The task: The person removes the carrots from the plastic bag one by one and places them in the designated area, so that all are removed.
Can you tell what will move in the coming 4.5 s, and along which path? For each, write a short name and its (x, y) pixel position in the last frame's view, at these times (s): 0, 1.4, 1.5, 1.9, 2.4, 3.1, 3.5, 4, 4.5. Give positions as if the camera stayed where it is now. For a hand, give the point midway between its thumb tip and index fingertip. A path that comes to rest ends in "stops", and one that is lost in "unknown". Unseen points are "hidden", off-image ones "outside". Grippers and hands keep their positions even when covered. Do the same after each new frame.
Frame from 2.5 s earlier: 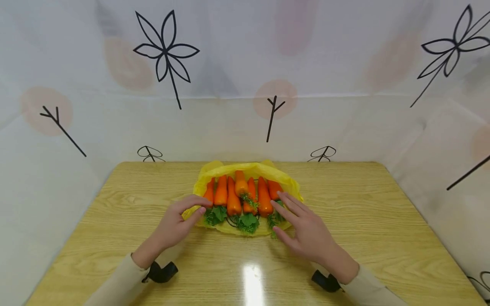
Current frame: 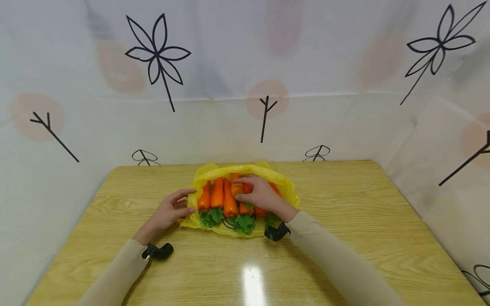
light orange carrot with feathery leaves: (237, 185) (235, 187) (235, 187) (235, 187) (238, 190) (252, 194) (266, 198) (284, 204) (312, 199)
right hand: (240, 191) (237, 193) (238, 193) (240, 192) (245, 194) (267, 202) (283, 209) (304, 214) (333, 208)

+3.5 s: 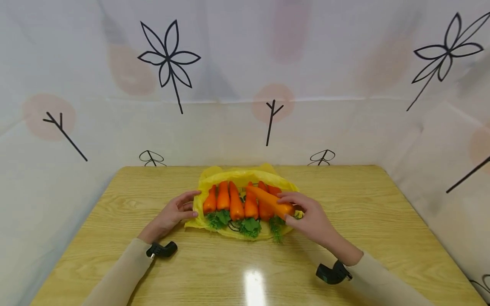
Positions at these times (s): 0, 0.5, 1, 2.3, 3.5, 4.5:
light orange carrot with feathery leaves: (271, 201) (289, 207) (316, 204) (311, 198) (305, 195) (303, 193)
right hand: (288, 212) (309, 217) (338, 212) (327, 202) (319, 199) (319, 196)

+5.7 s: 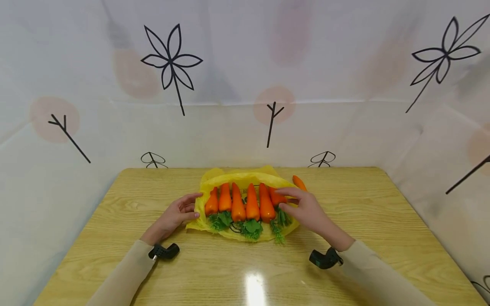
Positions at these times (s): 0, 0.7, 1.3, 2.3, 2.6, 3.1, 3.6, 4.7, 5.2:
dark orange carrot with straight green stalks: (277, 196) (276, 197) (277, 199) (278, 200) (278, 200) (277, 200) (277, 198) (282, 198) (289, 201)
right hand: (284, 200) (278, 207) (278, 206) (279, 208) (280, 207) (280, 202) (281, 200) (290, 201) (300, 207)

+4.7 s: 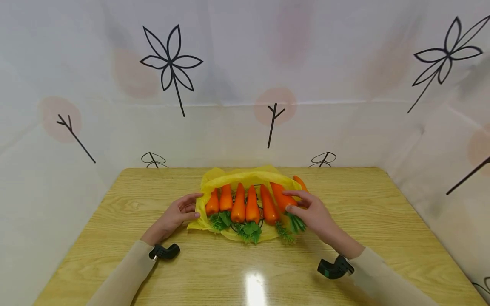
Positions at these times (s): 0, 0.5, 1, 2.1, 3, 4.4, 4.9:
dark orange carrot with straight green stalks: (283, 198) (290, 201) (301, 207) (333, 198) (323, 199) (318, 197) (317, 197)
right hand: (291, 201) (301, 208) (314, 213) (347, 205) (336, 204) (332, 203) (335, 200)

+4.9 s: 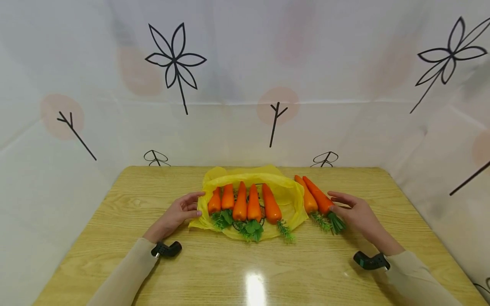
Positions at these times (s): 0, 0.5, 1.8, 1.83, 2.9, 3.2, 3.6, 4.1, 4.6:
right hand: (337, 200) (333, 199) (290, 216) (289, 216) (273, 218) (274, 217) (275, 215) (274, 211) (273, 210)

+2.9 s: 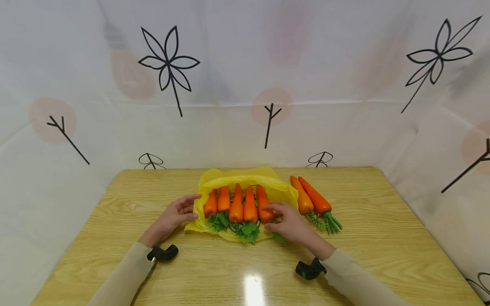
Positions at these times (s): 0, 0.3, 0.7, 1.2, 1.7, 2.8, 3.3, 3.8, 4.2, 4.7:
orange carrot with feathery leaves: (263, 204) (263, 204) (263, 203) (263, 201) (263, 201) (267, 201) (273, 201) (280, 202) (290, 204) (304, 202)
right hand: (270, 219) (270, 218) (272, 215) (270, 212) (270, 211) (276, 208) (283, 209) (293, 211) (304, 212) (318, 211)

